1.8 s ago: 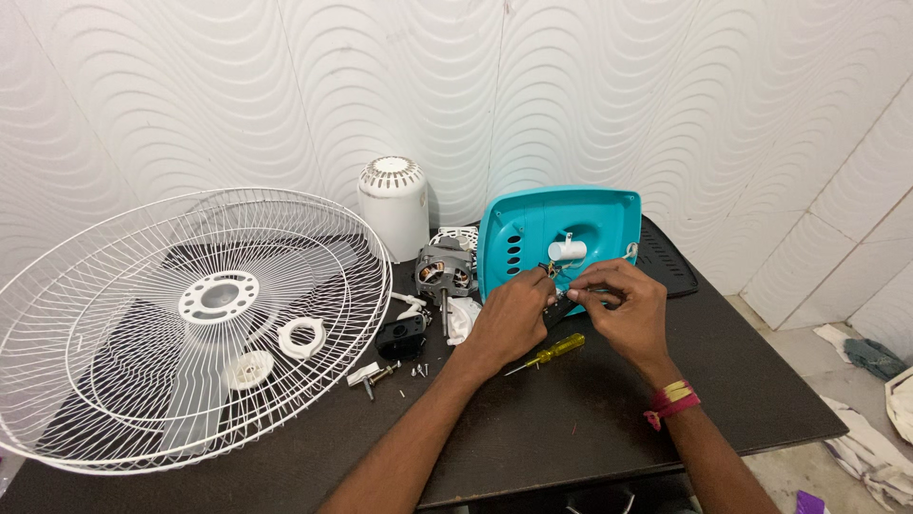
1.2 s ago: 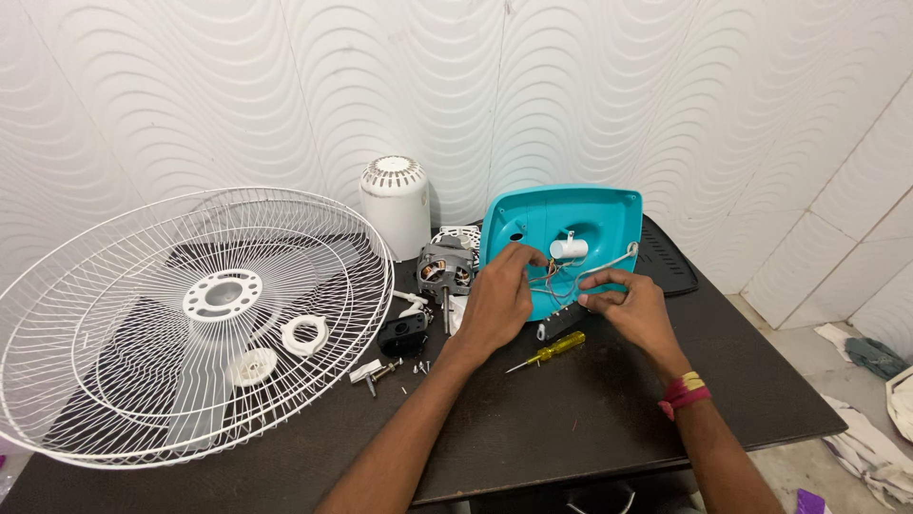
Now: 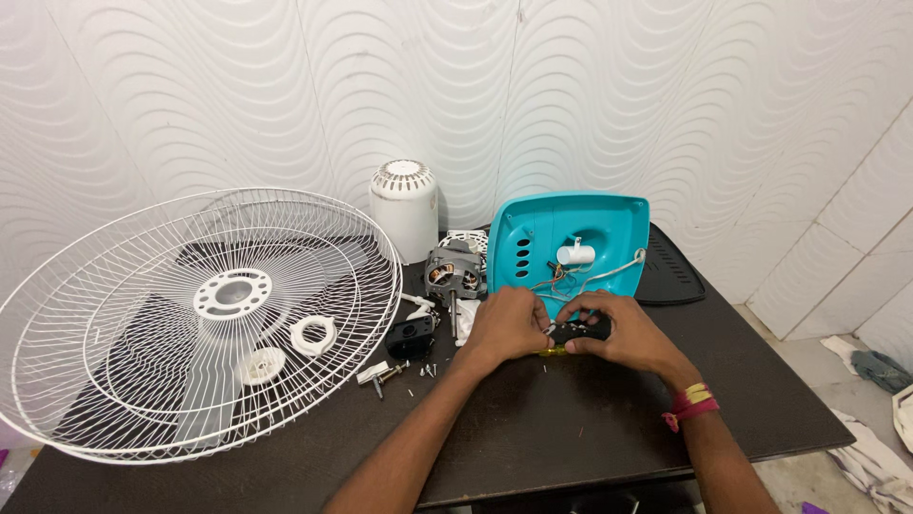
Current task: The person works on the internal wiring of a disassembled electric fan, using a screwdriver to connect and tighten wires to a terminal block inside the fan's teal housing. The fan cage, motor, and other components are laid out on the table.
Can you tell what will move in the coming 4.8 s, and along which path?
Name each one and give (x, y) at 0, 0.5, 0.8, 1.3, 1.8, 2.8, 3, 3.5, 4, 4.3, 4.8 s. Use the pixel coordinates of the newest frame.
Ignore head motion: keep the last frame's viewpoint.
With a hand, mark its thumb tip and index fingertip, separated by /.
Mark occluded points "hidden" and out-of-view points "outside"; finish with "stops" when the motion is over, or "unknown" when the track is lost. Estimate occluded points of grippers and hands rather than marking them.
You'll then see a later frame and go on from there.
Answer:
black switch block with white buttons: (578, 330) (626, 272) (617, 274) (609, 275) (646, 263) (642, 262) (631, 260) (614, 269) (558, 277) (535, 268) (532, 266)
left hand: (546, 345)/(538, 332) (507, 251)/(507, 247) (520, 306)/(519, 290) (538, 336)/(541, 309) (525, 313)/(523, 317) (526, 273)/(520, 269) (506, 258)/(482, 228) (504, 239)/(497, 239) (500, 237)/(504, 238) (500, 236)/(510, 241) (516, 249)/(515, 246)
right hand: (566, 355)/(562, 325) (639, 265)/(628, 260) (628, 268)/(622, 265) (620, 272)/(617, 268) (650, 258)/(656, 254) (651, 257)/(653, 252) (641, 260)/(637, 252) (624, 272)/(622, 262) (562, 279)/(572, 266) (531, 265)/(552, 253) (527, 266)/(546, 253)

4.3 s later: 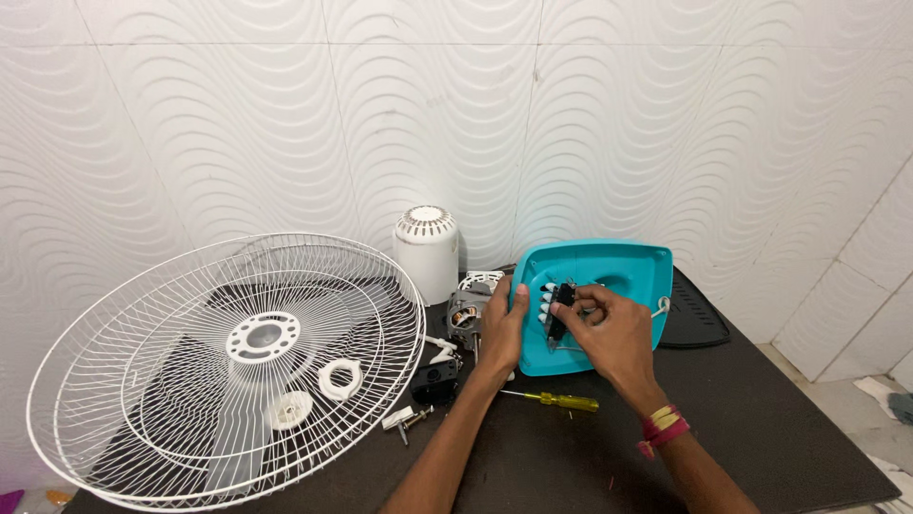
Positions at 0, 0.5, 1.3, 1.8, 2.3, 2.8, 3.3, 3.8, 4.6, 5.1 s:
left hand: (523, 281)/(533, 284) (539, 293)/(539, 289) (564, 325)/(538, 296) (557, 331)/(534, 294) (557, 316)/(537, 306) (562, 317)/(539, 307) (562, 322)/(534, 299) (556, 318)/(513, 263) (548, 315)/(515, 265) (521, 285)/(507, 268)
right hand: (555, 309)/(575, 297) (551, 310)/(570, 296) (549, 313)/(567, 300) (600, 292)/(597, 288) (568, 308)/(570, 298) (570, 307)/(570, 301) (574, 303)/(576, 291) (505, 417)/(503, 402) (475, 427)/(469, 415) (475, 422)/(451, 411)

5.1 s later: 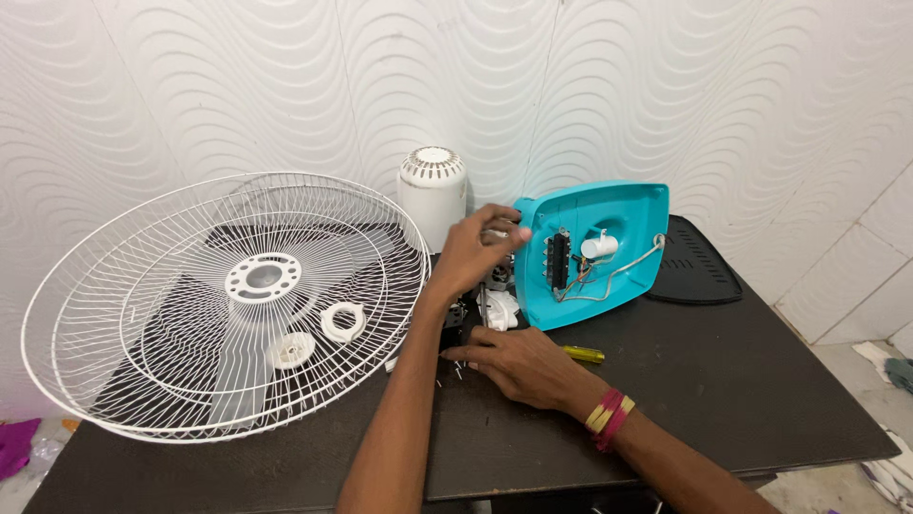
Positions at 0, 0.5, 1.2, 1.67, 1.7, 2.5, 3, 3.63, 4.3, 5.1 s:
teal fan base housing: (593, 250) (593, 250) (593, 250) (593, 250) (593, 250) (589, 254) (607, 262) (610, 264) stops
black switch block with white buttons: (558, 261) (558, 261) (558, 261) (558, 261) (558, 261) (558, 261) (566, 268) (572, 271) stops
small silver screw: hidden hidden hidden (547, 267) (555, 263) (579, 250) (588, 242) (579, 245) stops
left hand: (529, 233)/(514, 215) (451, 184)/(460, 191) (468, 192)/(474, 200) (527, 220)/(508, 202) (534, 224)/(512, 201) (568, 265)/(539, 232) (575, 273)/(550, 230) (581, 275)/(556, 237) stops
right hand: (475, 369)/(450, 357) (449, 386)/(439, 356) (453, 380)/(454, 370) (552, 277)/(553, 271) (564, 268)/(565, 263) (583, 253)/(584, 248) (594, 247)/(596, 245) (588, 251)/(589, 246) (588, 249)/(590, 246) (579, 250)/(590, 245)

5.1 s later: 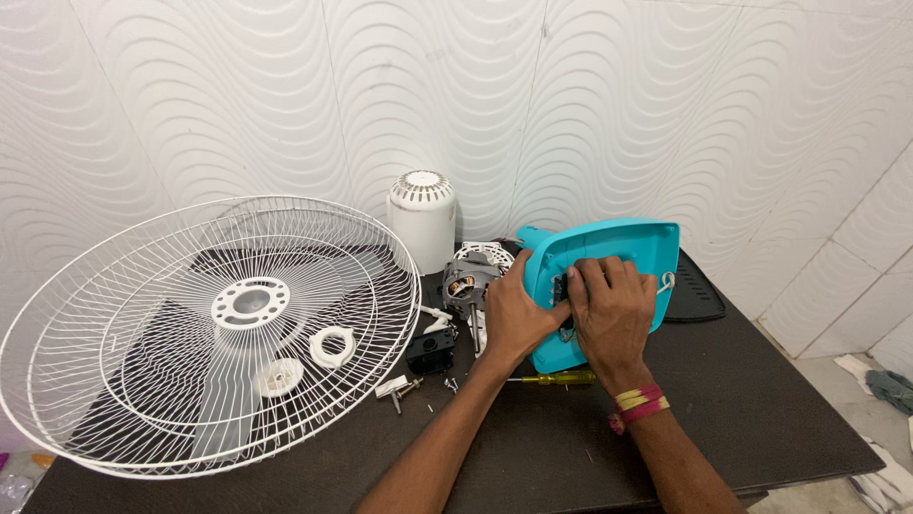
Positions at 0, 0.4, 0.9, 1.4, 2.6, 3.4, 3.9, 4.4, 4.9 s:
teal fan base housing: (601, 290) (601, 290) (597, 283) (583, 280) stops
black switch block with white buttons: (564, 297) (564, 297) (559, 291) (546, 288) (551, 294) stops
yellow screwdriver: (556, 378) (556, 378) (556, 378) (553, 382) (598, 293) (592, 292) (603, 291) stops
left hand: (578, 296)/(543, 255) (578, 296)/(540, 253) (570, 296)/(539, 248) (553, 279)/(527, 251) (561, 267)/(532, 255) stops
right hand: (568, 271)/(579, 266) (569, 266)/(582, 272) (602, 295)/(606, 301) (538, 393)/(538, 380) (603, 306)/(610, 289) (598, 307)/(610, 295) (601, 298)/(617, 288) (592, 306)/(615, 294) (595, 298)/(615, 288)

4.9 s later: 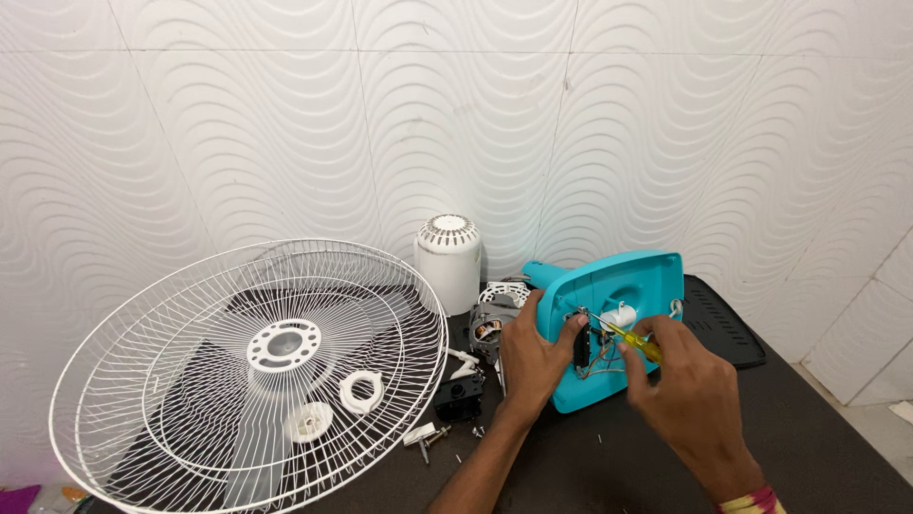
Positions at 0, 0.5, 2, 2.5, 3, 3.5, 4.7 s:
yellow screwdriver: (628, 336) (626, 337) (622, 332) (618, 335) (616, 329) (611, 324) (655, 340)
right hand: (623, 344)/(643, 334) (624, 345)/(638, 338) (611, 330)/(632, 315) (613, 338)/(624, 324) (605, 330)/(618, 318) (613, 317)/(635, 329) (635, 326)/(641, 363)

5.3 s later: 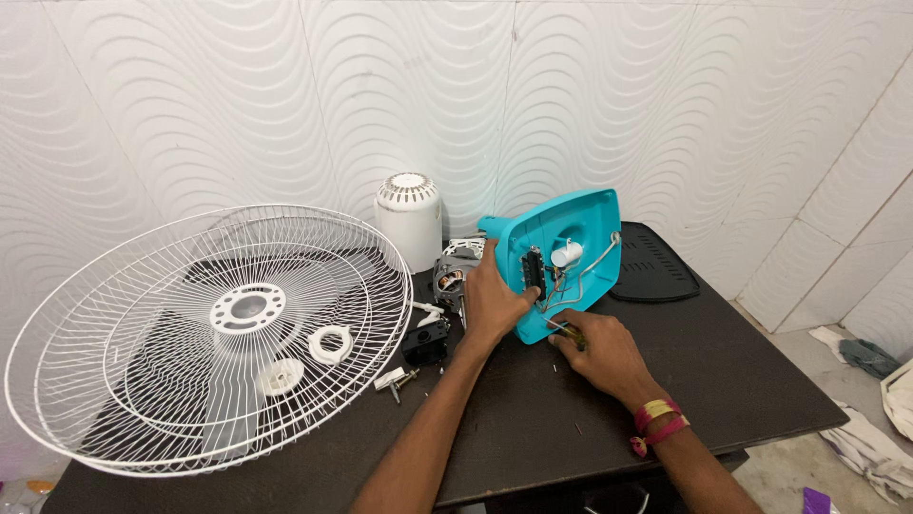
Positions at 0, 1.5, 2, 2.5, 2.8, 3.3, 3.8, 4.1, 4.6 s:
yellow screwdriver: (572, 334) (557, 364) stops
small silver screw: hidden hidden (478, 331) (553, 304) (549, 308) (546, 306) stops
left hand: (537, 292)/(502, 243) (472, 282)/(467, 276) (470, 284)/(467, 278) (529, 288)/(494, 245) (543, 292)/(508, 252) (534, 297)/(507, 265) stops
right hand: (552, 340)/(554, 326) (450, 378)/(455, 366) (482, 334)/(480, 328) (559, 305)/(559, 298) (554, 310)/(555, 302) (550, 308)/(554, 299) (541, 314)/(547, 304) (544, 312)/(547, 310) (543, 309)/(552, 312)

